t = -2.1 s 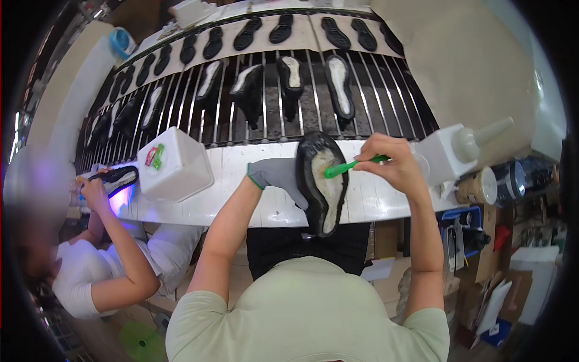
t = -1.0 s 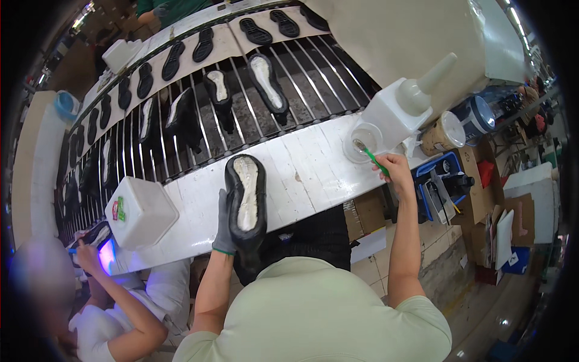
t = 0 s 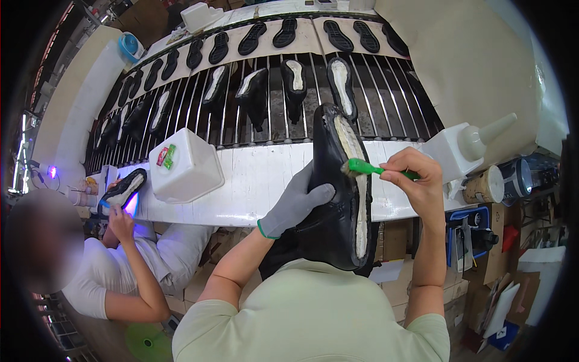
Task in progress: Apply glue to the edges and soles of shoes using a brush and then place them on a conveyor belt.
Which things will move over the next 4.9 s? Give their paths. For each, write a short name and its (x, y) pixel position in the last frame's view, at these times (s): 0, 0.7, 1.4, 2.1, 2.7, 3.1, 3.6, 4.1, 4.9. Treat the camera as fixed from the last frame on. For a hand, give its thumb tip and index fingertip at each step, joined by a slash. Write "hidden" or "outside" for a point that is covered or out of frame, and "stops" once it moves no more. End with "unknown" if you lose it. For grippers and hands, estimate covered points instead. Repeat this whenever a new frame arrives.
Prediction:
black ankle boot with white underside: (338, 190) (345, 192) (332, 183) (325, 182) (330, 214) (329, 233) (323, 235) (271, 157) (308, 161)
green glue brush: (375, 169) (373, 121) (370, 200) (362, 215) (350, 219) (344, 204) (362, 214) (432, 120) (344, 149)
left hand: (333, 188)/(333, 162) (345, 205)/(338, 160) (325, 171)/(330, 160) (318, 158)/(327, 154) (334, 175)/(351, 189) (362, 232)/(370, 226) (346, 232)/(354, 248) (320, 176)/(303, 130) (309, 175)/(300, 172)
right hand: (383, 176)/(387, 171) (387, 126)/(390, 124) (381, 200)/(385, 193) (379, 214)/(382, 206) (372, 219)/(374, 207) (362, 204)/(363, 194) (382, 206)/(376, 197) (436, 127)/(427, 125) (360, 156)/(364, 153)

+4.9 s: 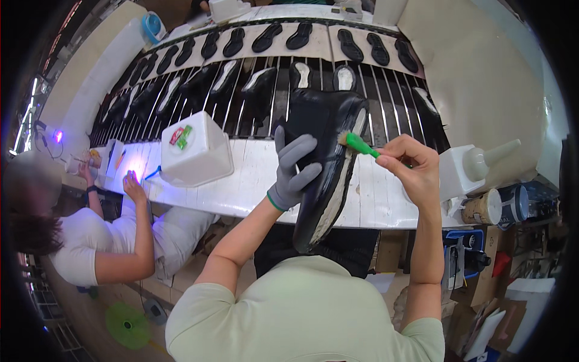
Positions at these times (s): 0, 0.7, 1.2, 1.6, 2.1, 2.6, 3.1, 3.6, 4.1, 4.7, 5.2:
black ankle boot with white underside: (327, 158) (328, 163) (329, 183) (333, 200) (339, 223) (343, 221) (338, 192) (341, 175) (346, 174) (307, 180) (308, 177)
green glue brush: (368, 149) (357, 179) (382, 173) (376, 193) (384, 198) (391, 198) (430, 191) (438, 200) (438, 200) (428, 193) (427, 197)
left hand: (326, 172)/(320, 168) (329, 166)/(321, 148) (310, 141)/(331, 153) (328, 157)/(345, 171) (362, 215)/(368, 211) (375, 220)/(375, 221) (321, 156)/(337, 163) (318, 148)/(326, 144) (325, 148)/(334, 143) (319, 166)/(349, 163) (318, 162)/(347, 165)
right hand: (378, 160)/(382, 158) (369, 184)/(375, 176) (393, 177)/(396, 174) (386, 192)/(388, 188) (392, 202)/(392, 191) (397, 203)/(399, 193) (436, 197)/(443, 193) unknown

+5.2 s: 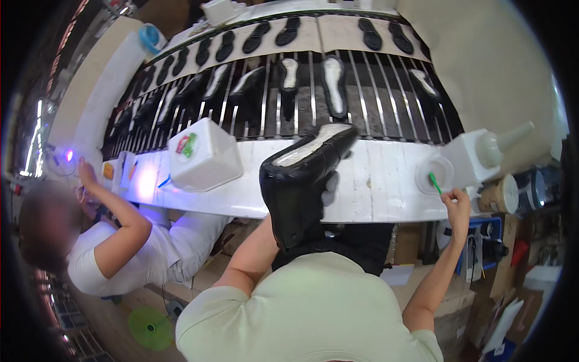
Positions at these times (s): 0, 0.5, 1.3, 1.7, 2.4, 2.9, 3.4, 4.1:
black ankle boot with white underside: (301, 179) (345, 185) (349, 186) (352, 183) (342, 176) (399, 160) (374, 87) (368, 85)
green glue brush: (437, 186) (462, 176) (398, 212) (398, 223) (437, 178) (447, 197) stops
left hand: (310, 163)/(341, 163) (325, 149)/(336, 152) (346, 157)/(351, 155) (345, 154)/(352, 156) (312, 146)/(331, 148) (381, 215)/(398, 179) (360, 149)/(479, 254) (340, 93)/(481, 133)
right hand: (445, 196)/(450, 198) (463, 184)/(458, 185) (408, 213)/(412, 207) (407, 228)/(409, 218) (427, 198)/(435, 181) (404, 193)/(412, 178) (370, 110)/(382, 104) (474, 102)/(476, 101)

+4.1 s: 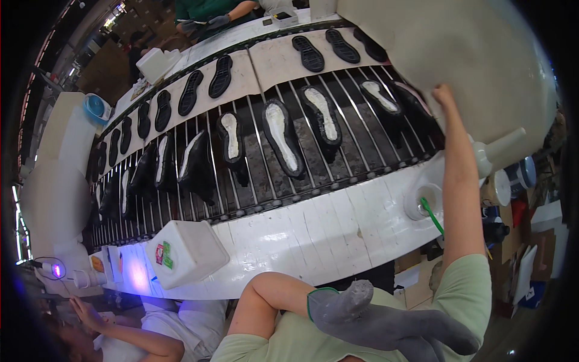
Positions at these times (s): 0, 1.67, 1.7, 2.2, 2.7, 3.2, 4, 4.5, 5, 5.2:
green glue brush: (432, 216) (429, 206) (429, 206) (426, 201) (435, 200) (382, 290) (405, 203) (403, 269) (395, 296) (395, 300)
black ankle boot with white underside: (414, 106) (280, 232) (277, 235) (280, 252) (322, 239) (336, 217) (340, 208) (348, 202) (356, 201) (357, 204)
left hand: (302, 269)/(470, 330) (334, 259)/(321, 242) (331, 261)/(316, 244) (322, 267)/(310, 254) (352, 266)/(324, 259) (358, 270)/(348, 285) (356, 278)/(359, 289) (365, 266)/(364, 279) (365, 253)/(367, 249) (365, 252)/(369, 244)
right hand: (431, 92)/(432, 89) (433, 208)/(440, 199) (433, 212)/(440, 205) (436, 212)/(439, 209) (431, 214)/(426, 205) (388, 293)/(394, 287) (421, 218)/(422, 217) (410, 276)/(414, 271) (404, 298)/(409, 291) (403, 302)/(407, 293)

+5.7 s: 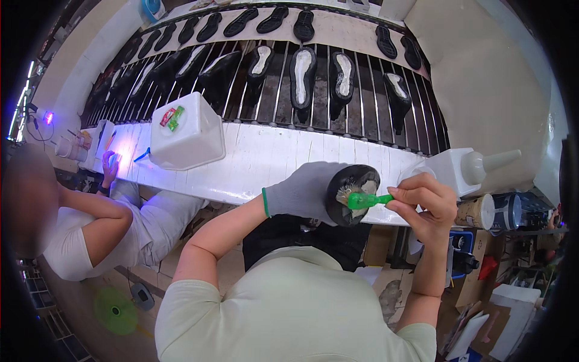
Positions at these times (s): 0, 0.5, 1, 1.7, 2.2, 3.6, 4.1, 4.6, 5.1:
green glue brush: (373, 200) (373, 204) (387, 192) (435, 192) (421, 193) (409, 120) (400, 157) (381, 216) (379, 211)
black ankle boot with white underside: (351, 194) (348, 207) (352, 195) (269, 158) (274, 163) (359, 181) (357, 186) (344, 173) (340, 171)
left hand: (346, 221)/(360, 177) (332, 235)/(345, 205) (336, 225)/(349, 193) (244, 135)/(282, 132) (261, 149)/(284, 147) (358, 205)/(354, 146) (353, 187)/(356, 156) (342, 154)/(343, 145) (338, 146)/(340, 142)
right hand: (385, 204)/(395, 195) (389, 200)/(395, 191) (401, 192)/(407, 183) (429, 202)/(433, 204) (422, 205)/(422, 209) (415, 135)/(417, 138) (408, 162)/(415, 158) (391, 217)/(397, 209) (390, 213)/(394, 207)

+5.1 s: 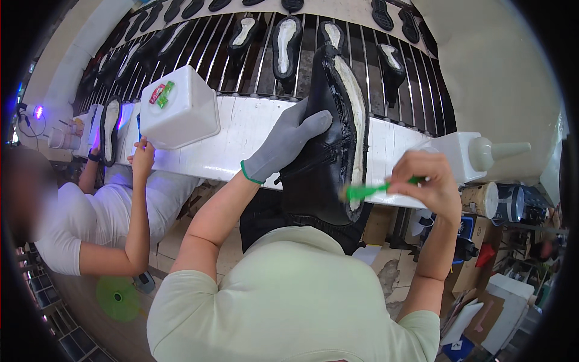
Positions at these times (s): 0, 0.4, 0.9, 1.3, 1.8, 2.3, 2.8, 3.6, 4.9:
green glue brush: (376, 189) (375, 169) (378, 182) (370, 164) (376, 166) (426, 170) (439, 192) stops
black ankle boot with white underside: (332, 143) (329, 150) (328, 184) (327, 200) (332, 191) (297, 147) (334, 132) (426, 69) (419, 76)
left hand: (330, 115)/(333, 112) (326, 109)/(334, 117) (345, 136)/(359, 155) (369, 210)/(369, 212) (371, 183)/(377, 185) (283, 110)/(311, 116) (297, 116)/(305, 99) (282, 171)/(283, 157) (279, 165)/(283, 158)
right hand: (388, 192)/(393, 185) (388, 169)/(398, 164) (390, 186)/(397, 173) (381, 169)/(385, 156) (384, 171)/(392, 161) (427, 173)/(426, 172) (333, 173)/(339, 151) (422, 88)/(433, 88) (478, 190)/(494, 219)

